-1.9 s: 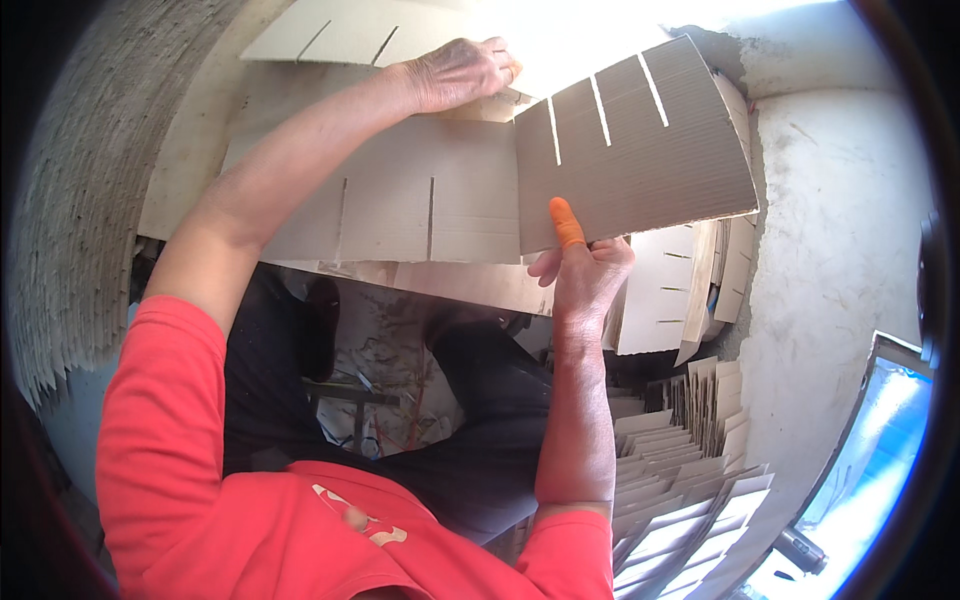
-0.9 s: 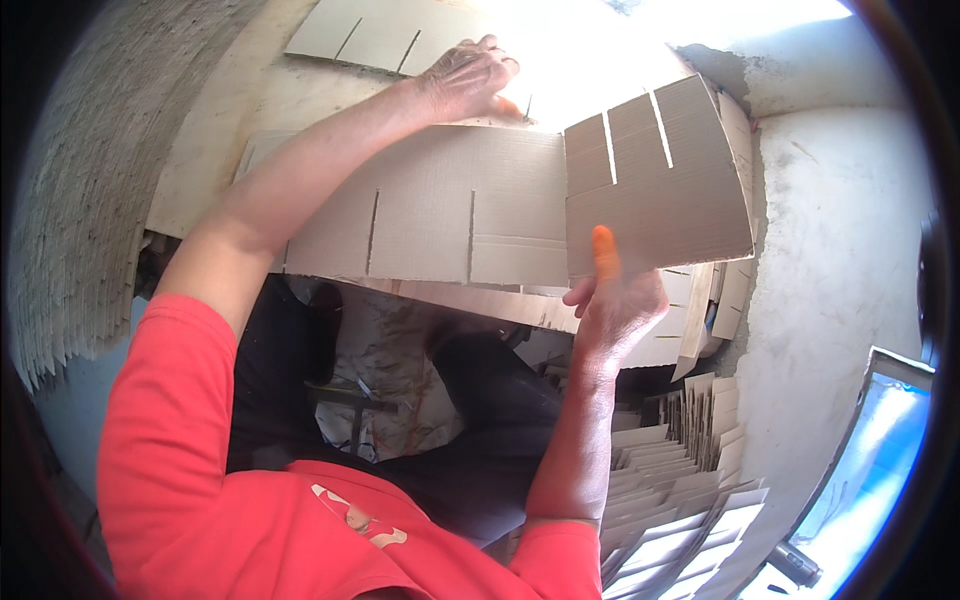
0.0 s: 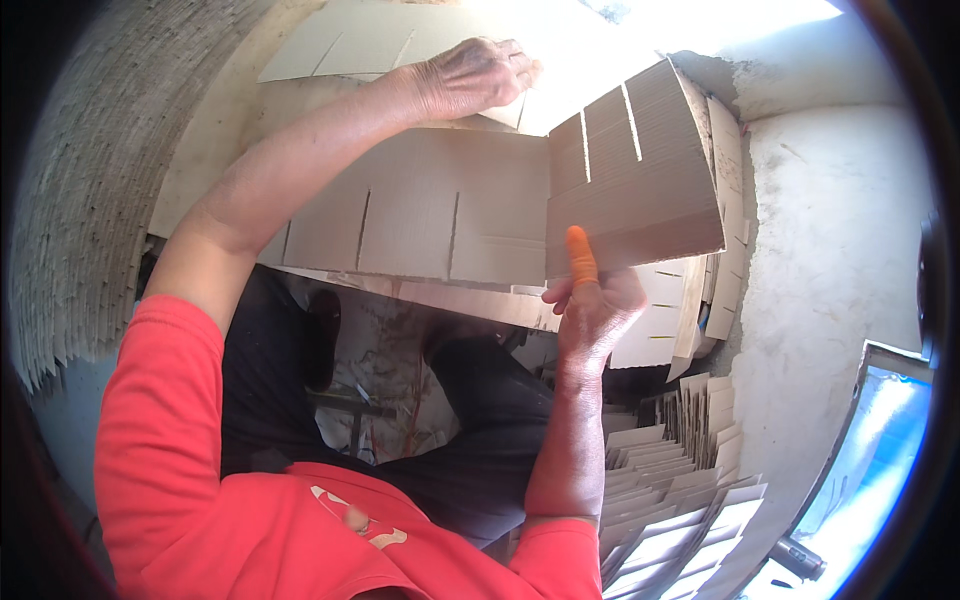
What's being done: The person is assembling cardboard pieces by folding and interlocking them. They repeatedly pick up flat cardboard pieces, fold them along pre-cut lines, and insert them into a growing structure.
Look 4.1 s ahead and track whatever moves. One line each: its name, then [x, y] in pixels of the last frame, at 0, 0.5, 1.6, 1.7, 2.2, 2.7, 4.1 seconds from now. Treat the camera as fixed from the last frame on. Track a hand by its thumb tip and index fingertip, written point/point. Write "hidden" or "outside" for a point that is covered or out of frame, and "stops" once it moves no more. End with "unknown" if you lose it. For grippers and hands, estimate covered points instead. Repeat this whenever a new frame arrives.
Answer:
short slotted cardboard divider: [633, 177] [632, 172] [660, 202] [661, 202] [661, 205] [644, 182] [627, 162]
long slotted cardboard strip: [408, 210] [400, 211] [436, 224] [439, 223] [441, 225] [431, 215] [380, 256]
long slotted cardboard strip: [420, 45] [418, 46] [436, 154] [439, 150] [445, 150] [435, 140] hidden
long slotted cardboard strip: hidden hidden [411, 43] [411, 43] [398, 41] [410, 23] [326, 50]
left hand: [503, 78]/[534, 63] [517, 82]/[545, 66] [508, 118]/[491, 84] [484, 108]/[473, 82] [487, 73]/[482, 70] [522, 47]/[539, 38] [518, 117]/[540, 97]
right hand: [578, 236]/[574, 238] [574, 235]/[568, 245] [623, 259]/[632, 256] [627, 261]/[631, 261] [626, 264]/[628, 265] [605, 257]/[609, 253] [573, 256]/[676, 202]

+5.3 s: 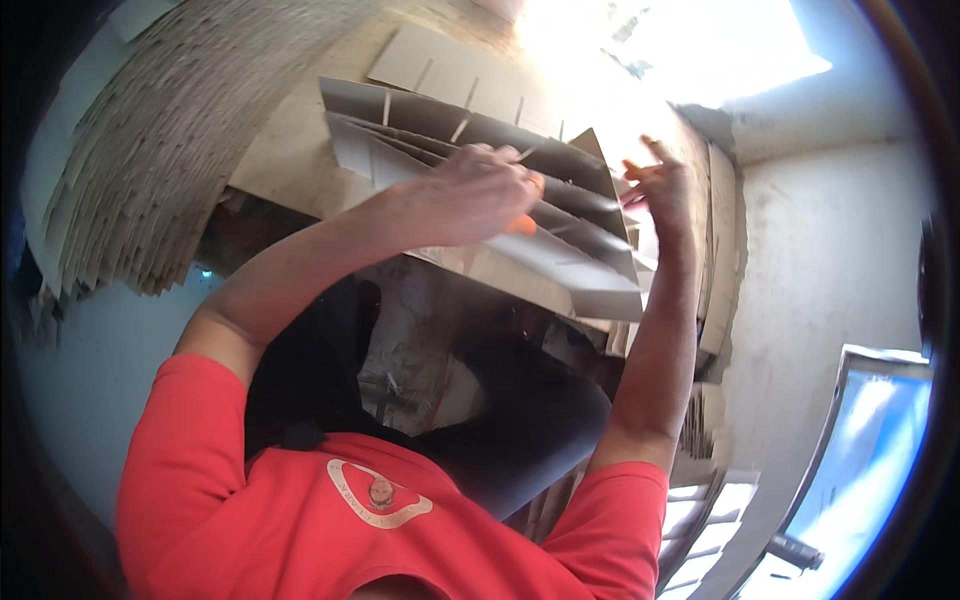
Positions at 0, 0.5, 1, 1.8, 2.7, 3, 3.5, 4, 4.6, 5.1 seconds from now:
short slotted cardboard divider: [607, 222] [623, 233] [631, 253] hidden hidden hidden hidden [626, 258] stops
long slotted cardboard strip: [502, 240] [518, 245] [529, 253] [505, 257] [500, 256] [479, 252] stops
long slotted cardboard strip: [435, 157] [503, 194] [510, 211] [484, 191] [471, 187] [476, 203] stops
long slotted cardboard strip: [468, 127] [507, 142] [522, 148] [484, 131] [484, 131] [484, 131] [477, 112] [492, 118] [502, 124] [530, 144]
short slotted cardboard divider: hidden [658, 271] [659, 285] [667, 231] [647, 224] [626, 219] [596, 211] [595, 207] [566, 217] [570, 231]
left hand: [523, 225]/[536, 182] [570, 233]/[573, 209] [556, 240]/[570, 218] [509, 242]/[516, 239] [509, 249]/[514, 241] [532, 218]/[534, 199] [503, 118]/[507, 109] [502, 117]/[505, 108] [501, 110]/[518, 97] [537, 151]/[557, 115]
right hand: [642, 180]/[647, 150] [613, 321]/[662, 317] [632, 320]/[640, 327] [712, 304]/[743, 245] [689, 287]/[717, 227] [664, 277]/[687, 213] [619, 271]/[635, 204] [607, 267]/[629, 205] [610, 255]/[597, 228] [616, 321]/[635, 331]

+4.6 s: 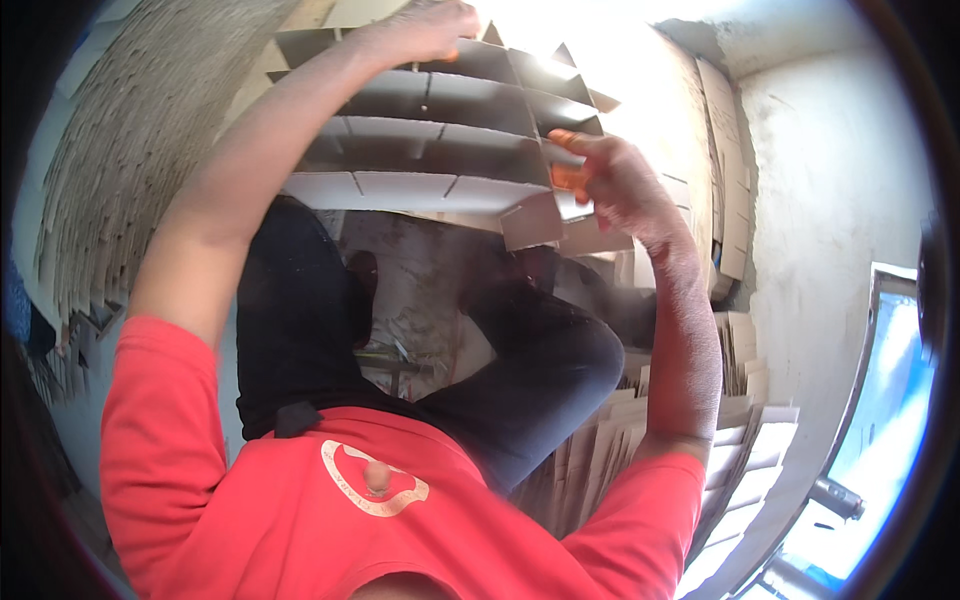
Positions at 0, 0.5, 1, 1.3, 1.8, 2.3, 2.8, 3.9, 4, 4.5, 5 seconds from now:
short slotted cardboard divider: [585, 120] [585, 120] [585, 120] [585, 120] [585, 120] [585, 120] [585, 120] [585, 120] [585, 120] [585, 120] [595, 140]
long slotted cardboard strip: [432, 150] [432, 150] [432, 150] [432, 150] [415, 134] [406, 129] [436, 136] [426, 133] [426, 133] [355, 115] [350, 112]
short slotted cardboard divider: hidden [664, 217] [700, 208] [779, 156] [529, 90] [489, 91] [454, 132] stops
short slotted cardboard divider: hidden hidden hidden hidden hidden hidden [655, 227] [748, 148] [679, 114] [342, 80] [324, 82]
left hand: [447, 47]/[464, 31] [488, 76]/[505, 37] [385, 121]/[409, 78] [398, 182]/[406, 143] [409, 185]/[421, 175] [416, 178]/[424, 169] [420, 182]/[431, 159] [338, 174]/[348, 134] [338, 177]/[347, 142] [353, 171]/[356, 158] [363, 166]/[365, 155]
right hand: [589, 171]/[572, 145] [625, 253]/[648, 262] [688, 259]/[694, 267] [768, 236]/[806, 210] [621, 163]/[643, 88] [573, 148]/[584, 75] [526, 155]/[550, 112] [769, 236]/[786, 202] [757, 211]/[774, 165] [519, 108]/[519, 51] [478, 114]/[481, 58]

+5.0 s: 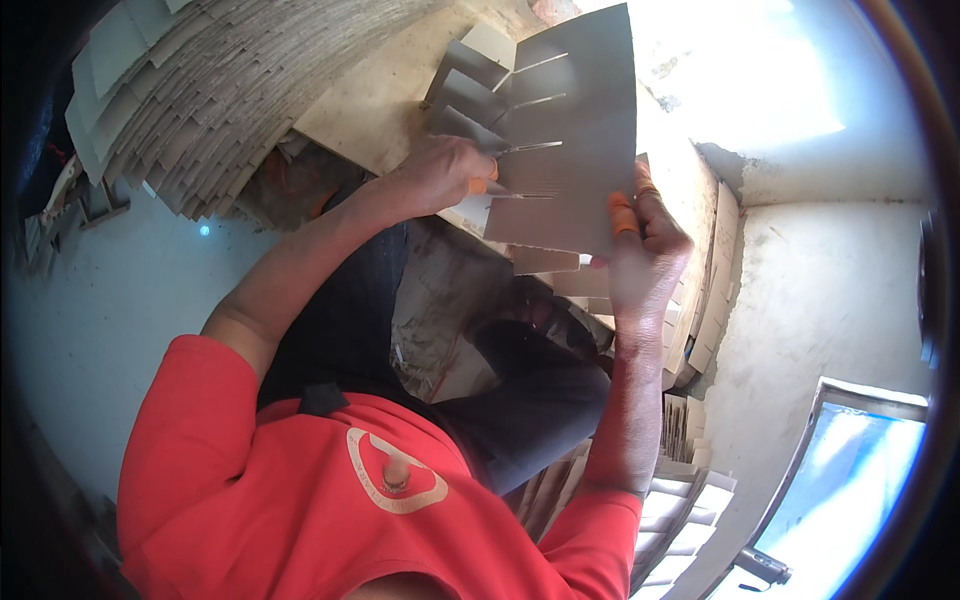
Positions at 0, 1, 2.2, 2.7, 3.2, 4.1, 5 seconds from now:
long slotted cardboard strip: [473, 213] [528, 222] [697, 441] [672, 544] [695, 532] stops
long slotted cardboard strip: [473, 135] [534, 182] hidden hidden hidden hidden hidden
long slotted cardboard strip: [480, 100] [542, 147] hidden hidden hidden hidden hidden
long slotted cardboard strip: [480, 66] [546, 111] hidden hidden hidden hidden hidden
short slotted cardboard divider: [582, 283] [599, 233] hidden hidden hidden hidden hidden
short slotted cardboard divider: [543, 261] [562, 196] hidden hidden hidden hidden hidden
short slotted cardboard divider: [567, 138] [509, 166] hidden hidden hidden hidden hidden
long slotted cardboard strip: hidden hidden hidden [535, 100] [535, 100] [533, 96] [545, 124]
short slotted cardboard divider: hidden hidden hidden [659, 304] [659, 304] [665, 297] [700, 226]
left hand: [481, 189]/[485, 180] [479, 183]/[513, 147] [624, 363]/[691, 347] [552, 286]/[597, 274] [556, 203]/[567, 179] [564, 132]/[566, 126] [584, 162]/[599, 158]
right hand: [620, 203]/[632, 166] [580, 165]/[616, 165] [667, 434]/[702, 413] [665, 562]/[676, 567] [703, 419]/[712, 416] [640, 334]/[641, 341] [672, 273]/[692, 267]

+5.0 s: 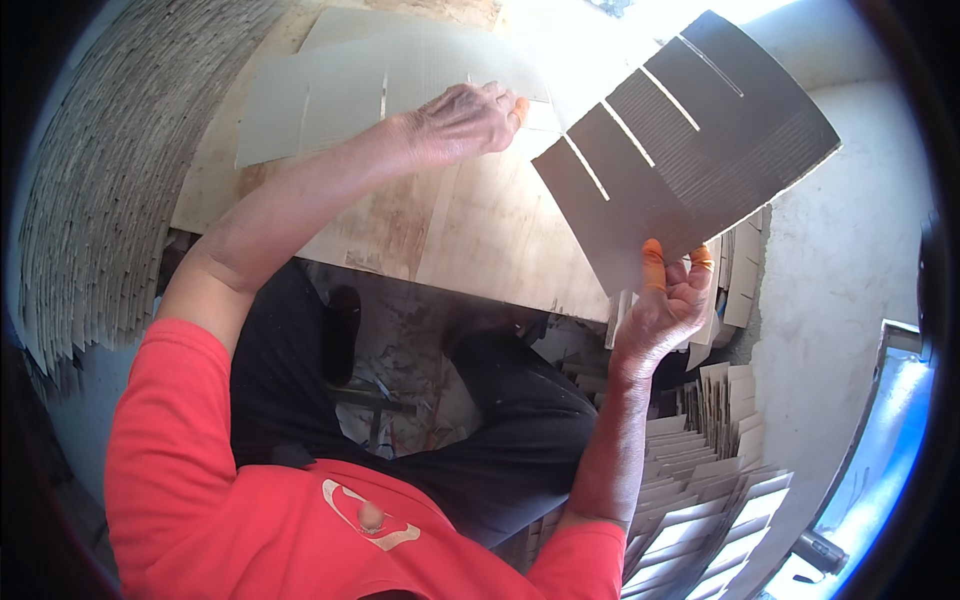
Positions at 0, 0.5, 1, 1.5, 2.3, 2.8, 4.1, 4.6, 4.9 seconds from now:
long slotted cardboard strip: [393, 97] [384, 134] [411, 190] [425, 188] [335, 173] stops
short slotted cardboard divider: [682, 157] [656, 108] [654, 146] [539, 141] [487, 129] [402, 167] stops
bunch of short slotted cardboard dividers: hidden hidden [660, 269] [660, 269] [656, 262] [672, 282] [612, 192] [313, 150] [222, 222]
left hand: [487, 117]/[508, 104] [484, 177]/[517, 156] [502, 170]/[501, 135] [496, 116]/[501, 73] [438, 165]/[455, 130] [477, 293]/[464, 279] [513, 414]/[531, 363] [358, 486]/[374, 449] [343, 473]/[353, 441]
right hand: [651, 245]/[684, 227] [603, 207]/[628, 193] [586, 240]/[583, 213] [528, 235]/[558, 200] [662, 316]/[655, 337] [669, 336]/[667, 349] [562, 317]/[535, 312] [515, 311]/[453, 311] [494, 321]/[430, 330]

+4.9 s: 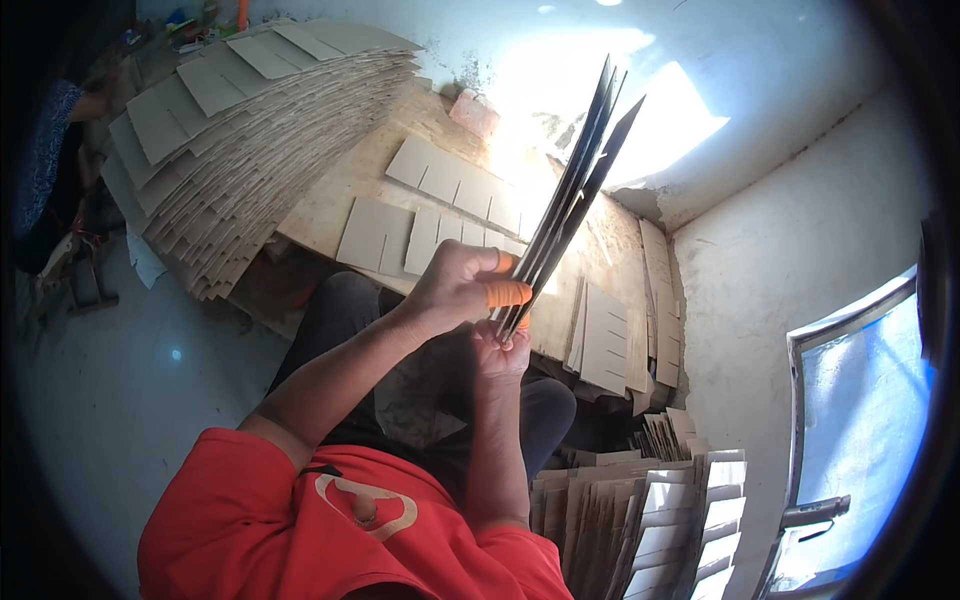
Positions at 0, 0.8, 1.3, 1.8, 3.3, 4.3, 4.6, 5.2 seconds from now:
short slotted cardboard divider: [458, 240] [458, 240] [458, 240] [458, 240] [458, 240] [458, 240] [454, 255] [528, 228]
bunch of short slotted cardboard dividers: [567, 195] [554, 171] outside [54, 140] hidden hidden hidden hidden
short slotted cardboard divider: hidden hidden [581, 201] [618, 265] [626, 310] [616, 312] [599, 335] [600, 323]
left hand: [522, 291]/[521, 287] [513, 295]/[518, 249] [291, 151]/[270, 118] unknown
right hand: [534, 302]/[516, 290] [549, 290]/[523, 268] [589, 285]/[584, 265] [620, 325]/[617, 311] [629, 362]/[624, 352] [622, 356]/[612, 360] [606, 378]/[601, 389] [521, 282]/[540, 268]

